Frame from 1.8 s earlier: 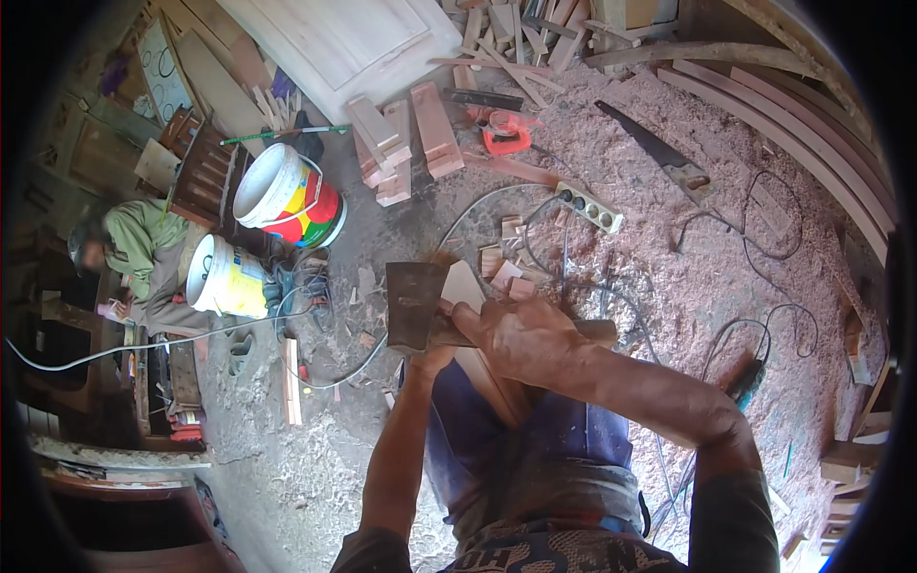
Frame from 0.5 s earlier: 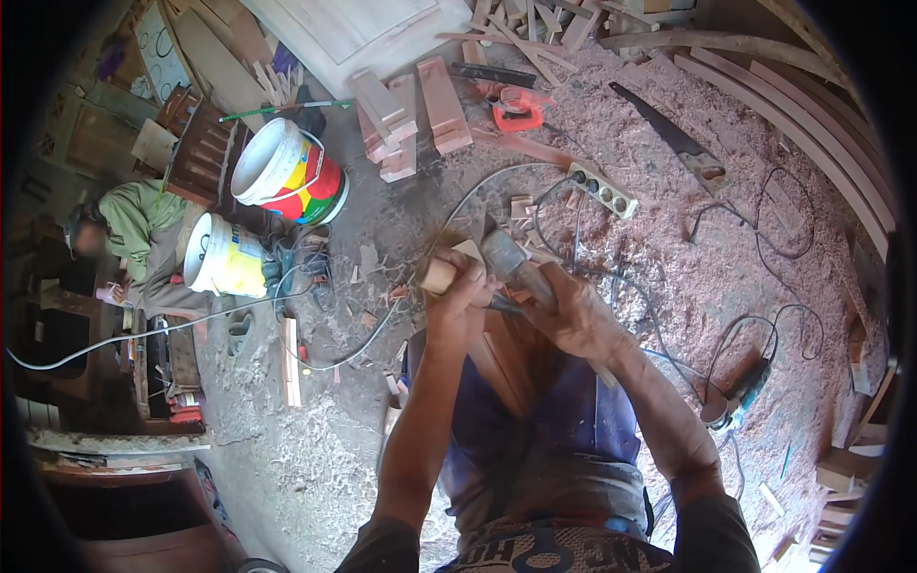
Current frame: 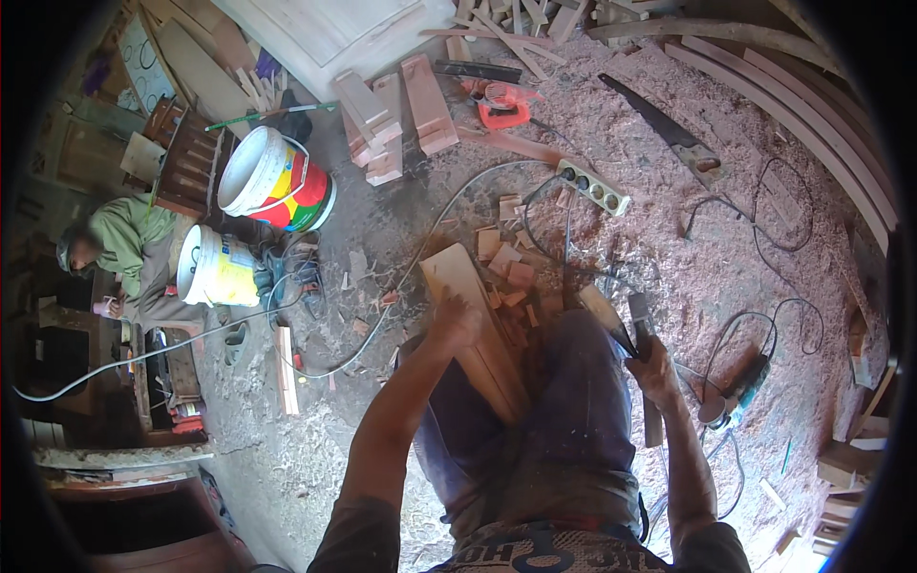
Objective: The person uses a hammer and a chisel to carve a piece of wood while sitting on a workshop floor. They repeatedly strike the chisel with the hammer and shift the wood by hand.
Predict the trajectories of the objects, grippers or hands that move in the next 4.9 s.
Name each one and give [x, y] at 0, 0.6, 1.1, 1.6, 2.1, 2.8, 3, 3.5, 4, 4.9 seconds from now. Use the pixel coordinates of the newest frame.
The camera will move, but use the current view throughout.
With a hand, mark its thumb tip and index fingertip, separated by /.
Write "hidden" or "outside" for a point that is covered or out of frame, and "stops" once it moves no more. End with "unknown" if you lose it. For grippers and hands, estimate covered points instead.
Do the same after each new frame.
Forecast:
hatchet-like hammer with wooden handle: [648, 351] [659, 357] [696, 330] [694, 334] hidden hidden hidden hidden hidden hidden
wooden-handled chisel: [609, 319] [641, 317] [705, 295] [690, 301] hidden hidden hidden hidden hidden hidden
long grooved wooden piece with tenon ends: [481, 358] [481, 358] [477, 370] [479, 383] [475, 398] [495, 361] [513, 357] [491, 286] [537, 71] [505, 273]
left hand: [477, 328]/[469, 319] [468, 299]/[457, 301] [489, 372]/[467, 351] [486, 387]/[452, 365] [456, 402]/[452, 412] [470, 347]/[470, 373] [485, 340]/[486, 364] [442, 262]/[448, 276] [480, 19]/[490, 54] [582, 294]/[541, 299]
right hand: [629, 360]/[641, 346] [648, 354]/[654, 352] [693, 313]/[705, 319] [704, 316]/[710, 314] unknown

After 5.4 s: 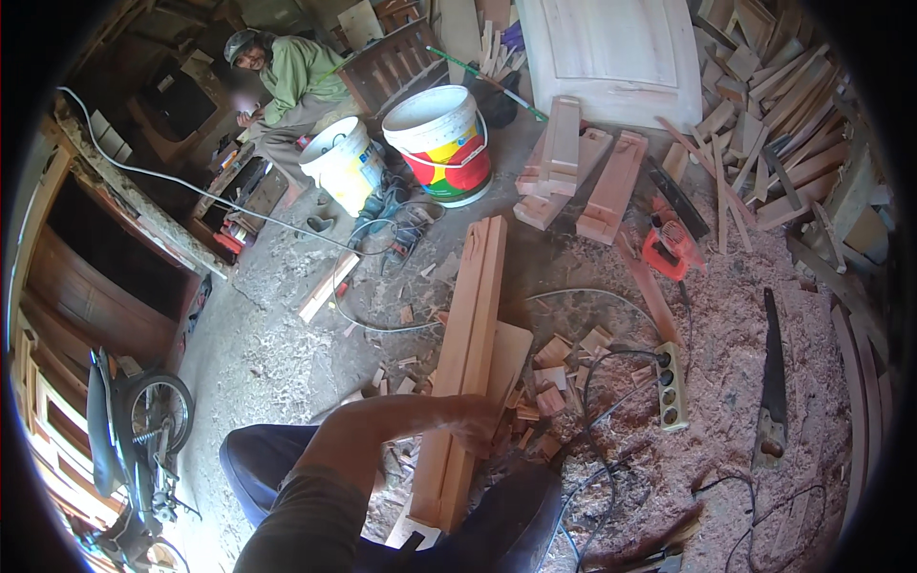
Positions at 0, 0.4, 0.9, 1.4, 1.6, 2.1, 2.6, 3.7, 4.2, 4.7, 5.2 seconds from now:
long grooved wooden piece with tenon ends: [461, 370] [467, 364] [457, 368] [480, 371] [471, 369] [447, 421] [432, 447] [429, 440] [426, 443] [446, 445] [448, 443]
left hand: [492, 447]/[500, 437] [496, 425]/[493, 402] [463, 370]/[442, 358] [485, 388]/[462, 363] [474, 402]/[450, 384] [451, 458]/[430, 418] [449, 455]/[425, 439] [444, 447]/[419, 438] [448, 450]/[423, 438] [460, 457]/[437, 441] [466, 456]/[441, 442]

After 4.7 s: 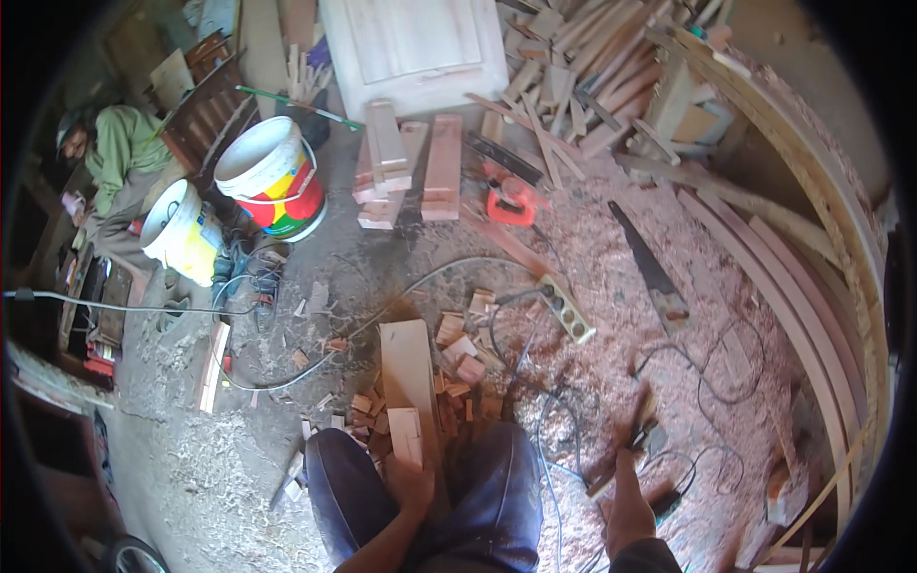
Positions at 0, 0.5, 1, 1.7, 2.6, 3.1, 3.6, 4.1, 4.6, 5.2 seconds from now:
hatchet-like hammer with wooden handle: [635, 456] [621, 448] [535, 458] [516, 462] [513, 467] [510, 465] [513, 463] [493, 454] [485, 465] [587, 474]
wooden-handled chisel: [639, 423] [626, 416] [493, 412] [363, 396] [415, 389] [417, 384] [410, 376] [407, 375] [403, 367] [415, 373]
left hand: [428, 458]/[400, 457] [433, 454]/[404, 455] [438, 437]/[430, 417] [399, 399]/[370, 376] [441, 393]/[426, 370] [439, 388]/[428, 377] [432, 373]/[414, 355] [428, 374]/[415, 362] [425, 366]/[415, 353] [434, 370]/[424, 359]
right hand: [619, 444]/[638, 446] [607, 446]/[615, 446] [513, 473]/[525, 461] [506, 485]/[522, 453] [503, 482]/[518, 459] [503, 482]/[519, 459] [505, 480]/[519, 460] [477, 474]/[483, 456] [444, 478]/[454, 424] [468, 477]/[483, 419]

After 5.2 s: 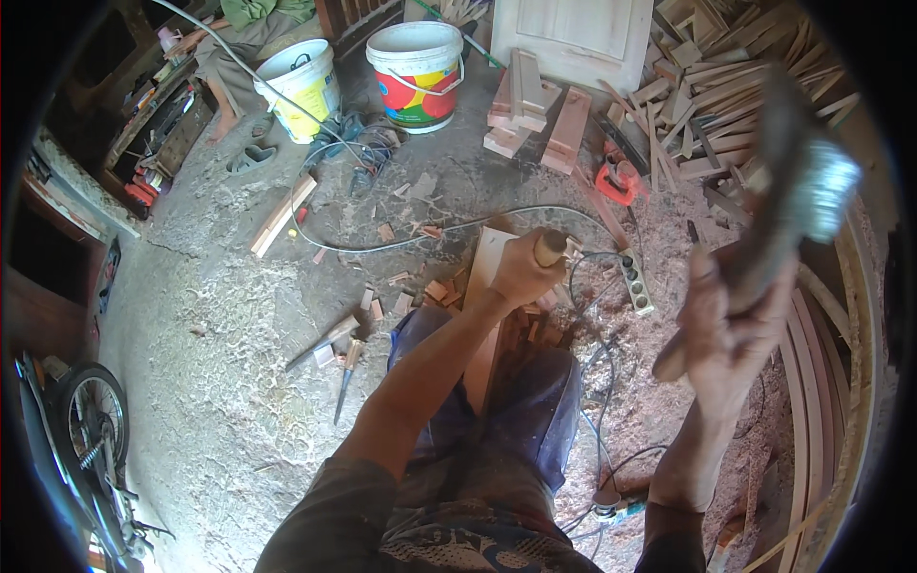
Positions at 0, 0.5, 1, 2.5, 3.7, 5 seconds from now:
hatchet-like hammer with wooden handle: [767, 246] [644, 266] [602, 281] [633, 286] [571, 386] [557, 389]
wooden-handled chisel: [545, 255] [530, 257] [528, 264] [538, 273] [540, 251] [551, 258]
left hand: [564, 257]/[557, 246] [550, 261]/[542, 250] [554, 271]/[551, 257] [556, 280]/[557, 266] [563, 251]/[553, 248] [573, 262]/[560, 250]
right hand: [686, 268]/[724, 215] [620, 298]/[638, 261] [600, 316]/[619, 274] [614, 327]/[629, 291] [555, 400]/[576, 381] [544, 403]/[565, 385]

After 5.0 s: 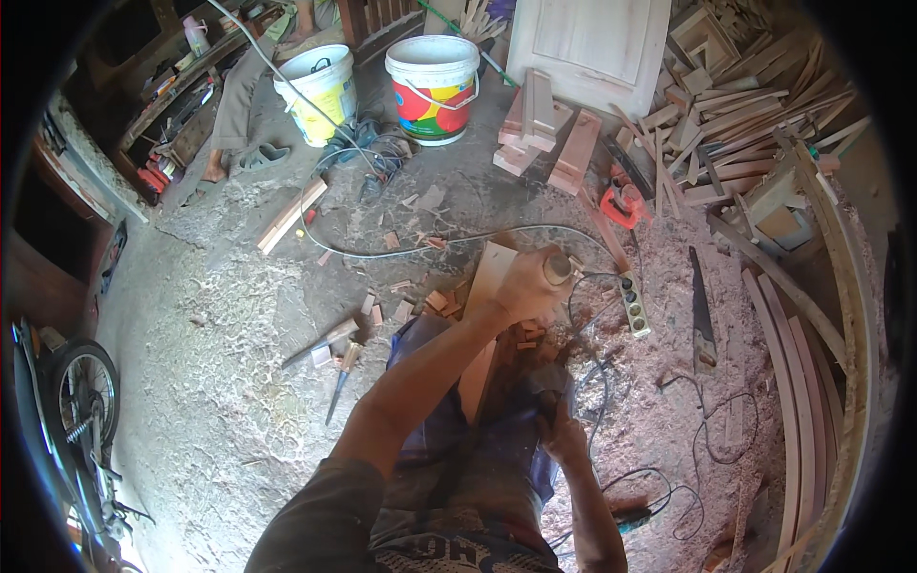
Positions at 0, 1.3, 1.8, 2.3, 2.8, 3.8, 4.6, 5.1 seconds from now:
hatchet-like hammer with wooden handle: [550, 405] [550, 404] [551, 406] [551, 406] [573, 390] [603, 292] [575, 323] [595, 368]
wooden-handled chisel: [552, 275] [550, 258] [552, 263] [554, 275] [548, 272] [544, 270] [532, 268] [540, 258]
left hand: [573, 280]/[561, 268] [571, 265]/[563, 248] [571, 267]/[563, 247] [573, 283]/[563, 265] [567, 278]/[559, 256] [562, 280]/[555, 267] [563, 281]/[552, 257] [561, 263]/[552, 257]
right hand: [537, 419]/[559, 402] [540, 419]/[561, 403] [542, 419]/[564, 399] [542, 419]/[562, 400] [557, 400]/[566, 395] [590, 318]/[605, 266] [573, 349]/[586, 305] [578, 385]/[592, 346]

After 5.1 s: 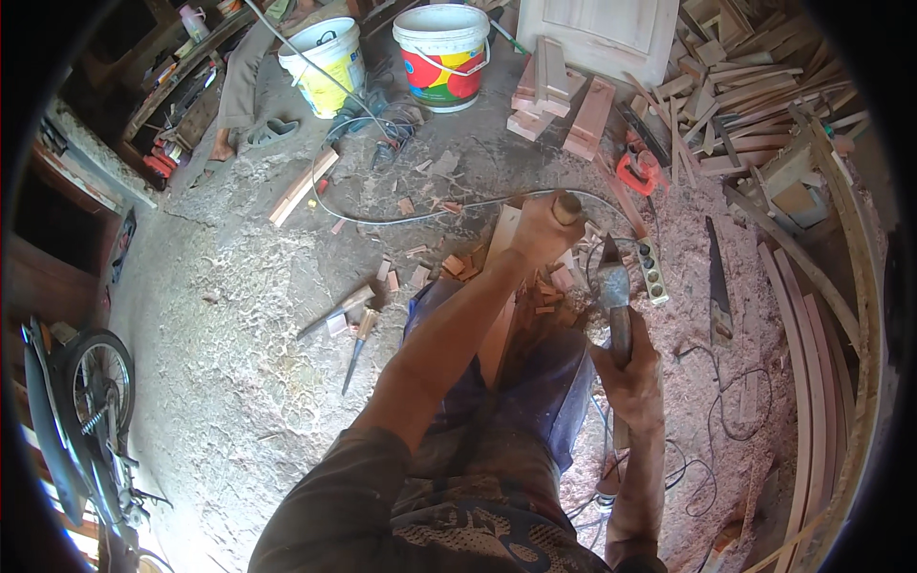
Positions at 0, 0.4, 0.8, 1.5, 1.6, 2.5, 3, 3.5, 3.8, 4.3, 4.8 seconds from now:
hatchet-like hammer with wooden handle: [619, 329] [624, 344] [620, 330] [619, 324] [636, 325] [634, 325] [613, 267] [609, 251] [590, 289] [619, 304] [624, 305]
wooden-handled chisel: [562, 218] [565, 233] [566, 239] [563, 245] [576, 231] [577, 243] [555, 240] [544, 240] [542, 260] [570, 238] [560, 247]
left hand: [583, 222]/[574, 217] [586, 237]/[577, 226] [585, 246]/[576, 232] [589, 255]/[577, 240] [601, 240]/[588, 227] [596, 249]/[588, 233] [581, 246]/[581, 227] [569, 247]/[569, 231] [574, 275]/[578, 244] [587, 252]/[588, 237] [581, 261]/[584, 247]
right hand: [602, 347]/[617, 307] [602, 362]/[624, 318] [605, 347]/[629, 299] [602, 340]/[620, 300] [611, 340]/[627, 306] [615, 345]/[634, 308] [618, 301]/[635, 251] [611, 285]/[626, 243] [591, 312]/[604, 276] [607, 328]/[630, 291] [614, 329]/[636, 291]

